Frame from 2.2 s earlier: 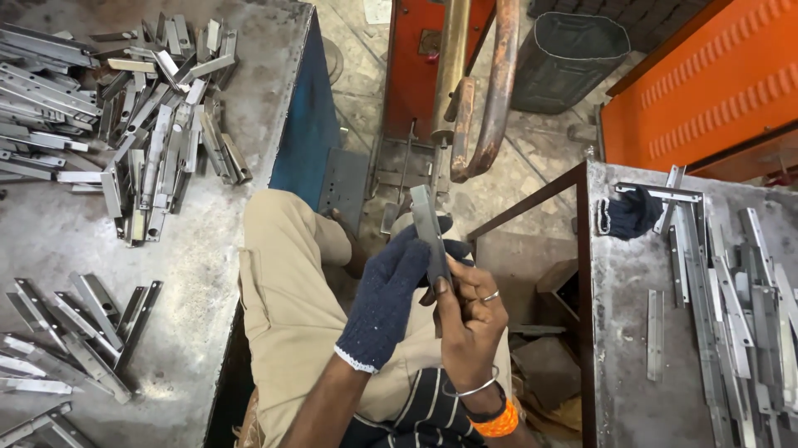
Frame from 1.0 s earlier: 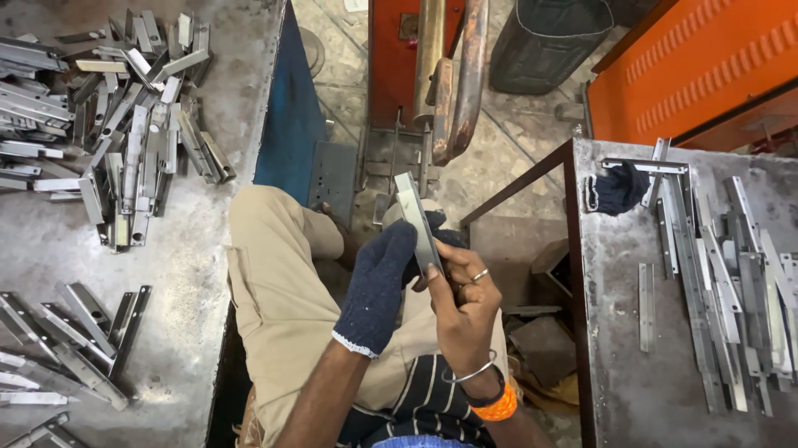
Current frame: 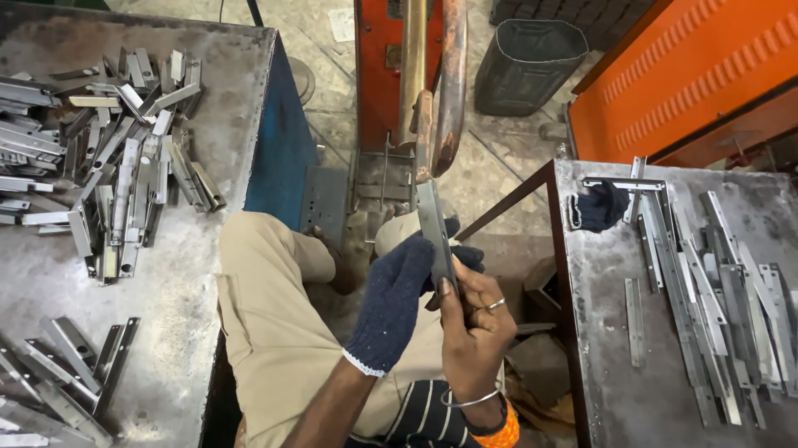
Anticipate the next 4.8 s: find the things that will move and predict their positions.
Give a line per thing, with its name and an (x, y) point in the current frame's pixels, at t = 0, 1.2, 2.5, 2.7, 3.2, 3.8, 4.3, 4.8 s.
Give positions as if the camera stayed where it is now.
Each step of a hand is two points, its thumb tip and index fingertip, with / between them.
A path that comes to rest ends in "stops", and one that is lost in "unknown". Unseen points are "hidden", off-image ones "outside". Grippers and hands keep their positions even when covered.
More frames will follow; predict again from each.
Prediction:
grey metal angle bracket: (436, 236) (441, 234) (433, 162) (432, 205) (330, 232) (215, 301) (107, 366) (107, 366)
left hand: (425, 246)/(450, 250) (425, 214)/(455, 217) (434, 221)/(412, 171) (427, 264)/(410, 216) (302, 245)/(321, 239) (97, 316)/(72, 313) (187, 197)/(188, 209) (153, 308)/(164, 308)
right hand: (445, 286)/(451, 262) (443, 264)/(448, 241) (435, 225)/(441, 180) (427, 265)/(435, 224) (326, 295)/(332, 271) (270, 325)/(269, 304) (278, 314)/(276, 299) (272, 310)/(269, 294)

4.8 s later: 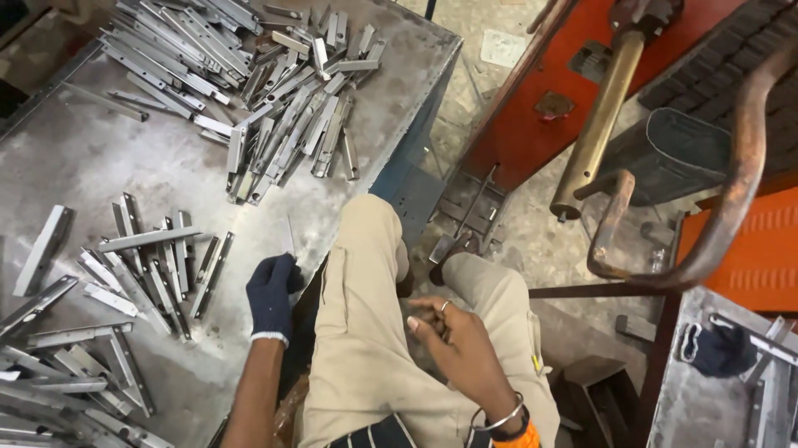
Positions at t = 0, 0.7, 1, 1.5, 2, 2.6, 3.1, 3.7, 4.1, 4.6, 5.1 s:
short metal channel piece: (291, 243) (505, 343) (484, 327) (446, 315) (456, 287) (488, 281) (512, 288) (520, 293) (521, 296) (503, 288) (582, 327)
flat metal strip with holes: outside outside outside (636, 413) (509, 318) (516, 310) (532, 313) (539, 319) (539, 323) (519, 315) (600, 351)
left hand: (288, 257)/(294, 259) (554, 377)/(563, 362) (549, 362)/(558, 354) (498, 320)/(506, 315) (485, 304)/(490, 302) (517, 310)/(536, 302) (536, 330)/(534, 321) (559, 340)/(567, 327) (560, 343)/(572, 329) (534, 321)/(550, 326) (627, 371)/(644, 367)
right hand: (413, 324)/(411, 305) (554, 378)/(546, 386) (665, 432)/(662, 429) (629, 419)/(629, 416) (519, 371)/(528, 331) (518, 372)/(528, 335) (536, 365)/(547, 356) (541, 369)/(551, 361) (542, 372)/(552, 365) (535, 375)/(544, 355) (606, 410)/(612, 415)

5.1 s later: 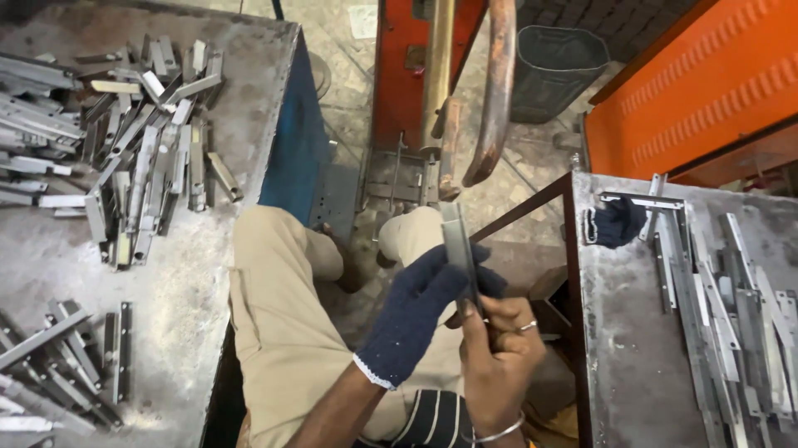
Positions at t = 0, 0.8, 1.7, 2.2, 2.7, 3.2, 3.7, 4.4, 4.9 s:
short metal channel piece: (458, 245) (464, 212) (451, 156) (450, 187) (220, 271) (44, 333) stops
flat metal strip with holes: (461, 259) (468, 229) (452, 172) (451, 206) (223, 280) (56, 341) stops
short metal channel piece: (224, 175) (224, 175) (224, 175) (224, 175) (224, 175) (224, 175) (208, 163) (207, 276) (214, 267)
left hand: (458, 265)/(480, 255) (468, 221)/(491, 217) (459, 243)/(436, 198) (434, 258)/(427, 229) (225, 284)/(230, 279) (169, 267)/(154, 258) (247, 170)/(214, 170) (215, 286)/(196, 295) (228, 278)/(211, 290)
right hand: (468, 307)/(474, 308) (473, 282)/(486, 265) (444, 232)/(460, 204) (449, 267)/(459, 242) (299, 350)/(299, 323) (300, 326)/(298, 306) (349, 312)/(346, 294) (315, 315)/(315, 299) (322, 315)/(320, 301)

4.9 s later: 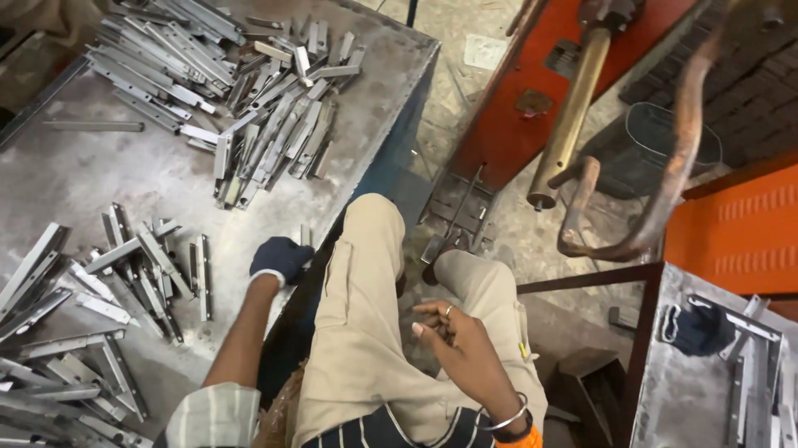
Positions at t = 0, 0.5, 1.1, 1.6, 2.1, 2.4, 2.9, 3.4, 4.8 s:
short metal channel piece: (305, 240) (469, 311) (565, 371) (553, 384) (548, 376) (534, 365) (538, 373) (536, 372) (524, 325)
left hand: (316, 254)/(296, 260) (464, 303)/(464, 308) (577, 359)/(584, 361) (566, 370)/(570, 376) (559, 363)/(565, 368) (544, 352)/(550, 356) (548, 360)/(556, 364) (547, 359)/(554, 362) (528, 331)/(547, 327)
right hand: (416, 329)/(415, 313) (484, 315)/(479, 320) (713, 443)/outside (717, 443)/outside outside (694, 432)/outside outside (622, 435)/(657, 436) (516, 392)/(528, 353)

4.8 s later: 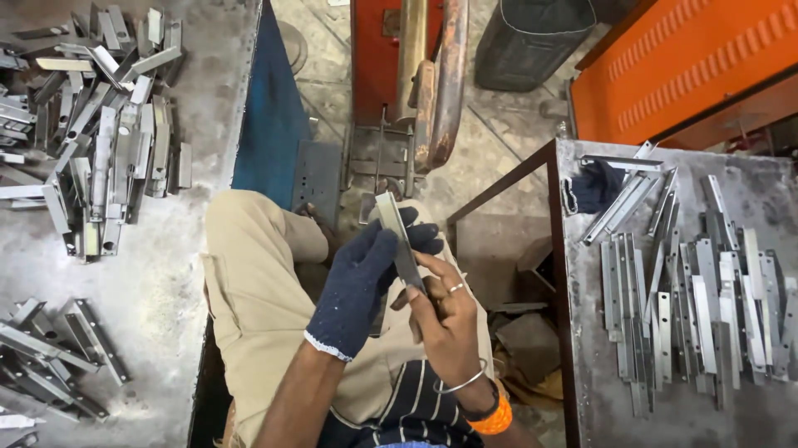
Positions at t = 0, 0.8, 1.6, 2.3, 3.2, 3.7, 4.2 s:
short metal channel piece: (394, 230) (432, 226) (435, 230) (433, 230) (422, 224) (449, 201) (448, 203)
flat metal strip with holes: (401, 245) (436, 242) (439, 247) (437, 246) (427, 239) (452, 216) (453, 219)
left hand: (390, 233)/(415, 224) (432, 252)/(452, 244) (437, 259)/(453, 263) (432, 258)/(447, 258) (422, 244)/(439, 236) (450, 214)/(478, 210) (444, 209)/(471, 205)
right hand: (408, 295)/(408, 255) (442, 289)/(447, 264) (444, 290)/(450, 268) (446, 290)/(449, 267) (441, 287)/(443, 256) (464, 259)/(469, 237) (456, 256)/(459, 235)

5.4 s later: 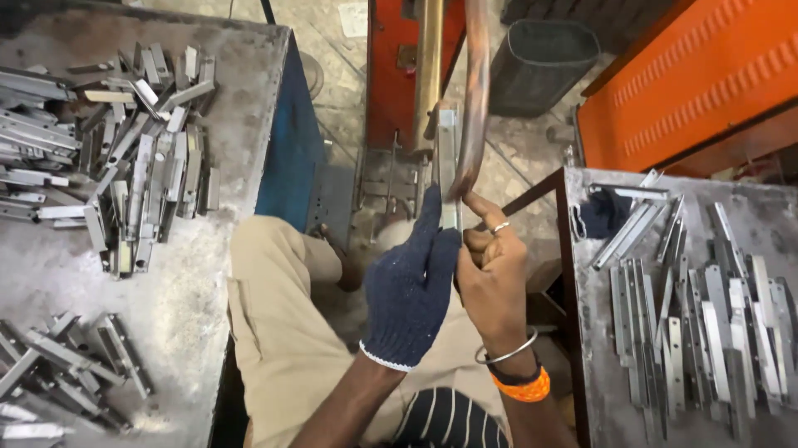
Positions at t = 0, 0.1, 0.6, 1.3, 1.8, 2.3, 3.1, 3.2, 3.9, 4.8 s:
short metal channel piece: (448, 156) (443, 190) (352, 220) (78, 346) (78, 346) (78, 346) hidden hidden hidden hidden
flat metal strip with holes: (449, 172) (445, 206) (359, 234) (87, 354) (87, 354) (87, 354) hidden hidden hidden hidden
short metal channel piece: (213, 189) (213, 189) (213, 189) (213, 189) (200, 185) (208, 288) (401, 250) (409, 250) (457, 273) (433, 261)
left hand: (450, 245)/(430, 193) (445, 267)/(429, 223) (342, 256)/(359, 241) (135, 278)/(124, 270) (226, 209)/(205, 195) (199, 303)/(193, 292) (392, 263)/(391, 227) (407, 268)/(406, 229) (461, 248)/(480, 252) (431, 250)/(452, 240)
right hand: (450, 244)/(459, 196) (447, 266)/(458, 219) (366, 297)/(373, 256) (286, 318)/(281, 298) (318, 312)/(313, 292) (299, 312)/(296, 293) (420, 276)/(422, 264) (428, 275)/(431, 266) (621, 307)/(640, 302) (507, 283)/(513, 280)

